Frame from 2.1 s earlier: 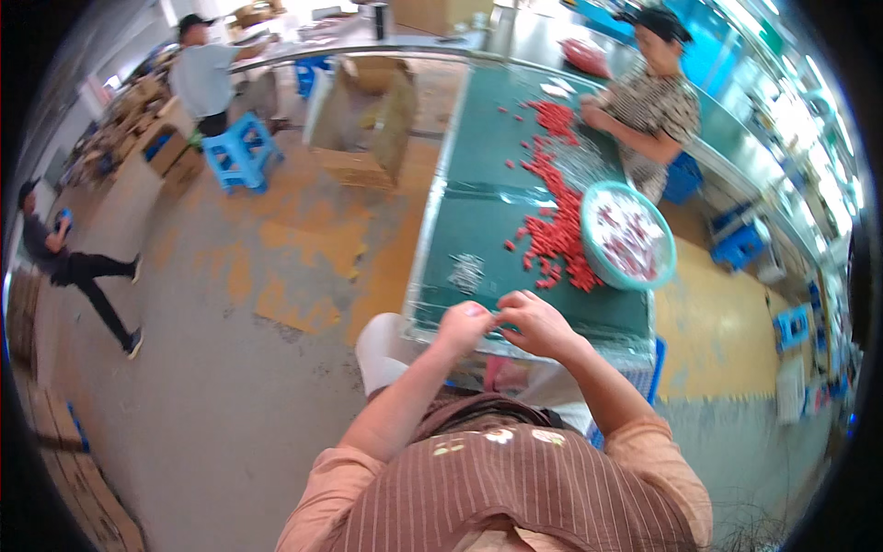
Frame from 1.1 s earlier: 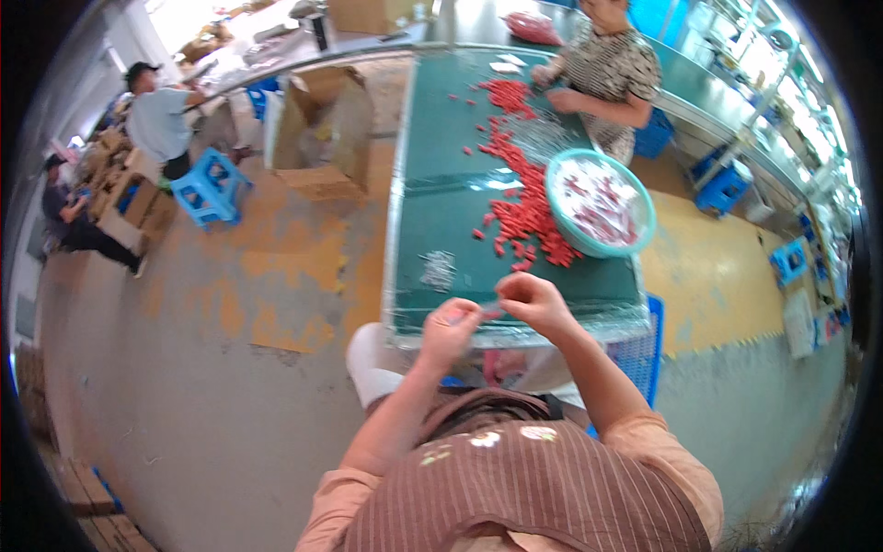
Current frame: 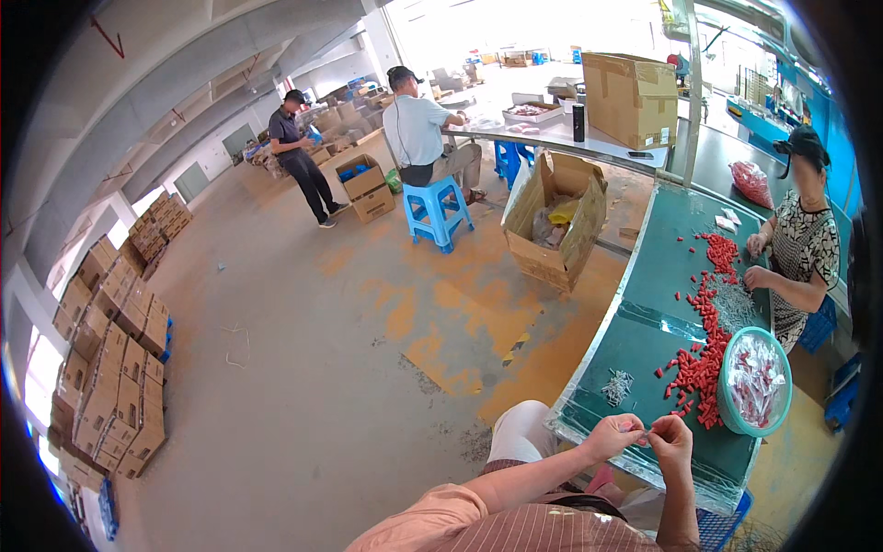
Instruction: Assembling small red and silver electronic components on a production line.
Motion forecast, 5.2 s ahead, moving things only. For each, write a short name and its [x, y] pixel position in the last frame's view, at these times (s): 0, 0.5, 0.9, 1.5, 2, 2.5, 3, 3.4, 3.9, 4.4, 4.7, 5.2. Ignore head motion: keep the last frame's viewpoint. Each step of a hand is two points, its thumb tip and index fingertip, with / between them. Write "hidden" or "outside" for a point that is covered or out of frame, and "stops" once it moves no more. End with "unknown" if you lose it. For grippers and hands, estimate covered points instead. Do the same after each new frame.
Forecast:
small clear zip bag: [644, 439] [644, 426] [659, 439] [704, 453] [688, 456] hidden hidden hidden hidden hidden hidden hidden
left hand: [643, 434]/[644, 433] [634, 441]/[637, 443] [644, 447]/[642, 456] [651, 457]/[657, 461] [673, 467]/[676, 470] [654, 458]/[662, 453] [661, 445]/[657, 452] [662, 452]/[660, 455] [646, 456]/[641, 462] [645, 464]/[646, 449] [645, 462]/[642, 459] [640, 456]/[640, 455]
right hand: [652, 436]/[657, 427] [657, 421]/[662, 418] [673, 432]/[677, 429] [715, 451]/[719, 448] [700, 457]/[704, 454] [751, 518]/[753, 513] [675, 462]/[678, 454] [651, 461]/[656, 452] [663, 460]/[662, 459] [651, 456]/[650, 459] stops

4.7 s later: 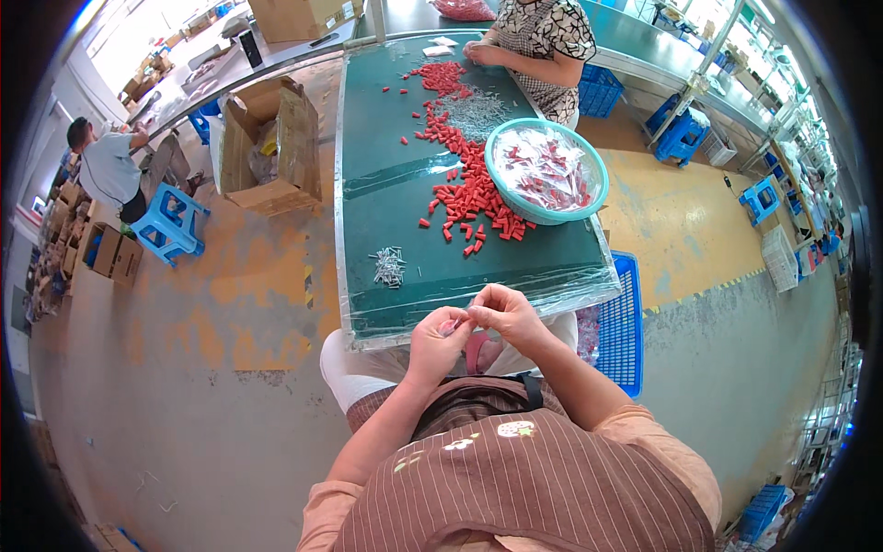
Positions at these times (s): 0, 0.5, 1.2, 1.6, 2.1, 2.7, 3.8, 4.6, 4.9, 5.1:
small clear zip bag: [465, 322] [476, 314] [472, 301] [482, 304] [486, 302] hidden hidden [424, 319] hidden hidden
left hand: [473, 321]/[468, 320] [461, 320]/[462, 318] [465, 308]/[462, 314] [471, 304]/[467, 308] [474, 306]/[470, 312] [493, 325]/[486, 323] [430, 313]/[428, 323] [424, 316]/[424, 319] [425, 314]/[425, 319] [408, 323]/[405, 326]
right hand: [473, 312]/[473, 309] [478, 311]/[476, 312] [489, 294]/[493, 291] [485, 298]/[490, 295] [484, 297]/[491, 296] [492, 324]/[496, 324] [477, 309]/[475, 303] [397, 271]/[398, 260] [421, 262]/[422, 264] [406, 270]/[408, 272]

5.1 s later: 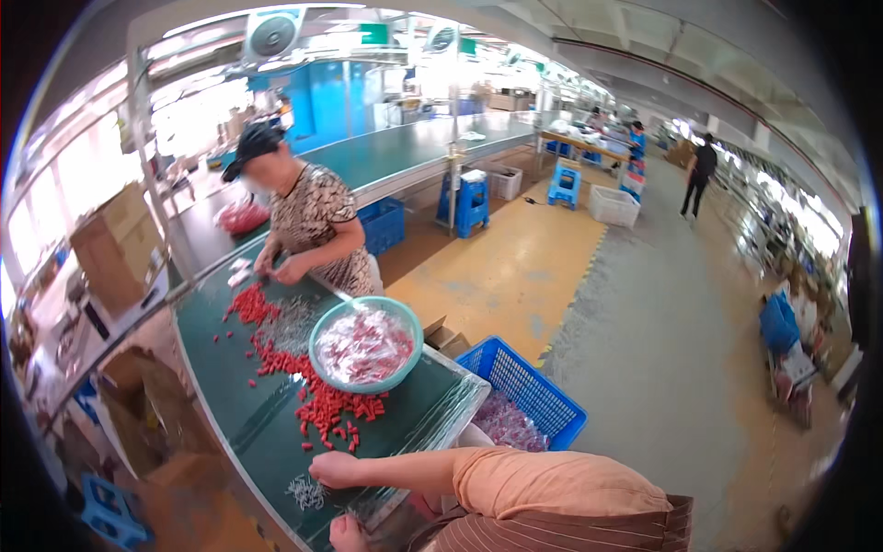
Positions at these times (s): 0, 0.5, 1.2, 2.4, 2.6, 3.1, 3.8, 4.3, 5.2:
small clear zip bag: hidden hidden [359, 491] [358, 500] [360, 500] [354, 501] [355, 517] stops
small pile of silver screws: [305, 491] [305, 491] [305, 491] [305, 491] [305, 491] [305, 491] [304, 479] [338, 463] [331, 463]
left hand: [353, 518]/[354, 520] [343, 515]/[351, 522] [355, 493]/[354, 496] [347, 503]/[348, 506] [350, 502]/[352, 506] [347, 500]/[349, 504] [343, 523]/[346, 525] stops
right hand: [323, 478]/[326, 478] [334, 471]/[328, 471] [353, 481]/[346, 477] [359, 474]/[358, 468] [354, 466]/[353, 464] [351, 495]/[352, 492] [303, 493]/[299, 488] [334, 472]/[333, 469] [326, 476]/[326, 473]

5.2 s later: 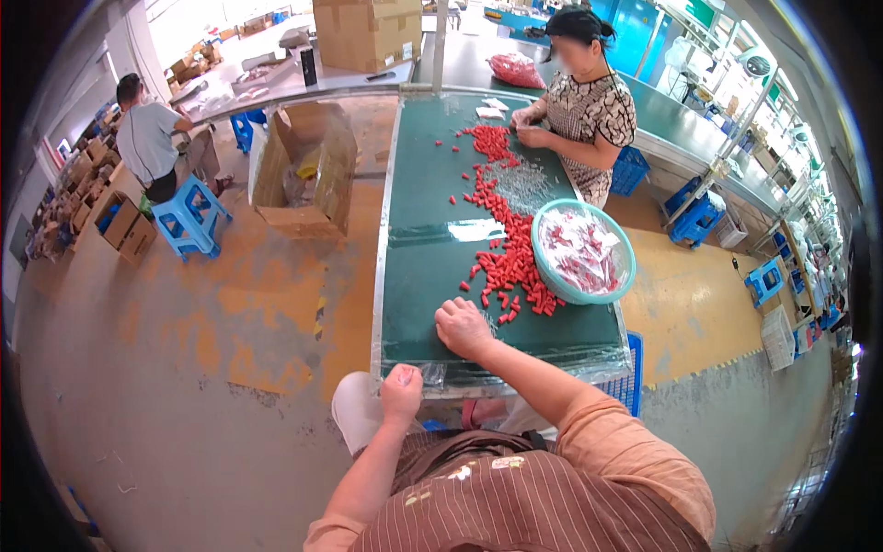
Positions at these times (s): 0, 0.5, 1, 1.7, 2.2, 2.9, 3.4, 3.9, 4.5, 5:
small clear zip bag: [432, 374] [447, 370] [460, 362] [481, 365] [486, 366] [489, 369] [504, 372] [502, 367] [520, 381] hidden
small pile of silver screws: [458, 319] [484, 329] stops
left hand: [416, 373]/[416, 376] [432, 366]/[431, 372] [446, 360]/[441, 363] [475, 360]/[471, 365] [484, 361]/[478, 365] [484, 360]/[481, 366] [499, 371]/[497, 370] [487, 363]/[486, 364] [511, 378]/[509, 377] [529, 378]/[529, 372]
right hand: [443, 326]/[446, 323] [502, 323]/[501, 317] [518, 309]/[517, 304] [488, 364]/[489, 355] [505, 370]/[502, 363] [504, 373]/[502, 366] [518, 366]/[518, 360] [514, 367]/[515, 357] [529, 384]/[531, 373] [649, 392]/[651, 384]

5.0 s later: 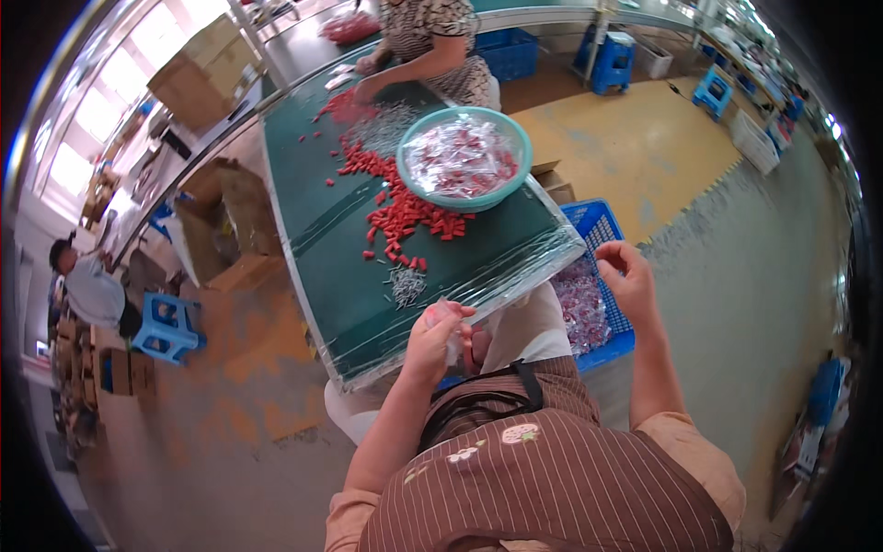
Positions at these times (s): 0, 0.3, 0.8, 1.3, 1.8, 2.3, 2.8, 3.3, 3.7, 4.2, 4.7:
small clear zip bag: hidden [446, 315] [461, 323] [456, 339] [458, 339] [457, 333] [458, 326] [450, 314] [451, 313] [435, 336] [441, 330]
left hand: [457, 317]/[457, 309] [448, 318]/[455, 322] [459, 321]/[464, 317] [452, 331]/[447, 339] [446, 332]/[445, 328] [448, 325]/[455, 317] [447, 340]/[451, 331] [435, 320]/[439, 312] [441, 321]/[442, 322] [433, 334]/[424, 342] [437, 328]/[431, 336]
right hand: [600, 269]/[599, 258] [504, 304]/[500, 295] [473, 315]/[471, 312] [462, 338]/[464, 336] [468, 328]/[469, 327] [459, 331]/[466, 329] [468, 315]/[469, 314] [461, 311]/[454, 299] [465, 290]/[463, 274] [436, 332]/[439, 327] [447, 325]/[453, 321]

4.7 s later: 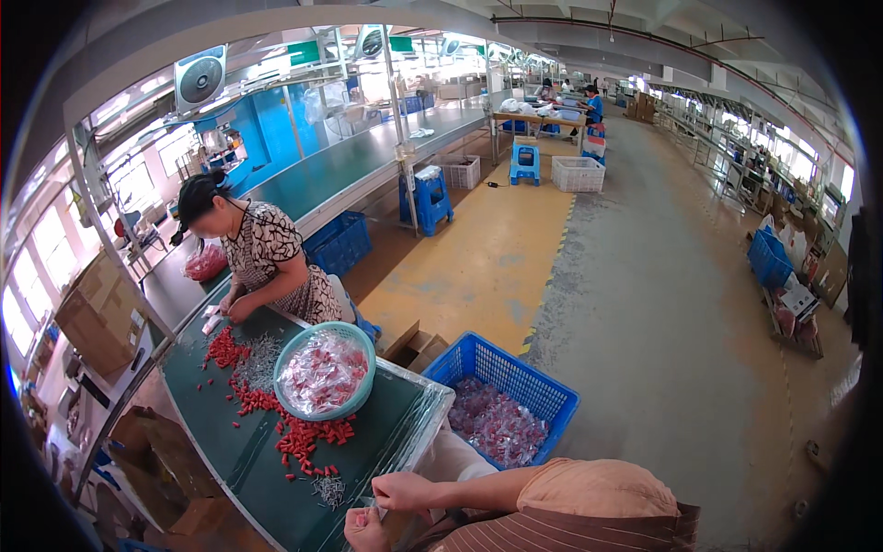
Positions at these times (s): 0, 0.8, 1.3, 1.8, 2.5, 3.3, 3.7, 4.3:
small clear zip bag: [378, 509] [367, 525] [360, 530] [364, 526] [370, 520] [360, 508] [353, 500] [363, 498]
left hand: [373, 509]/[374, 517] [359, 528]/[363, 530] [355, 535]/[354, 535] [353, 532]/[354, 535] [359, 525]/[361, 528] [352, 514]/[353, 519] [350, 502]/[350, 506] [353, 506]/[355, 510]
right hand: [379, 503]/[384, 498] [361, 486]/[354, 479] [339, 488]/[340, 487] [342, 487]/[336, 485] [354, 478]/[355, 478] [348, 476]/[347, 473] [354, 495]/[350, 492] [349, 481]/[346, 480]

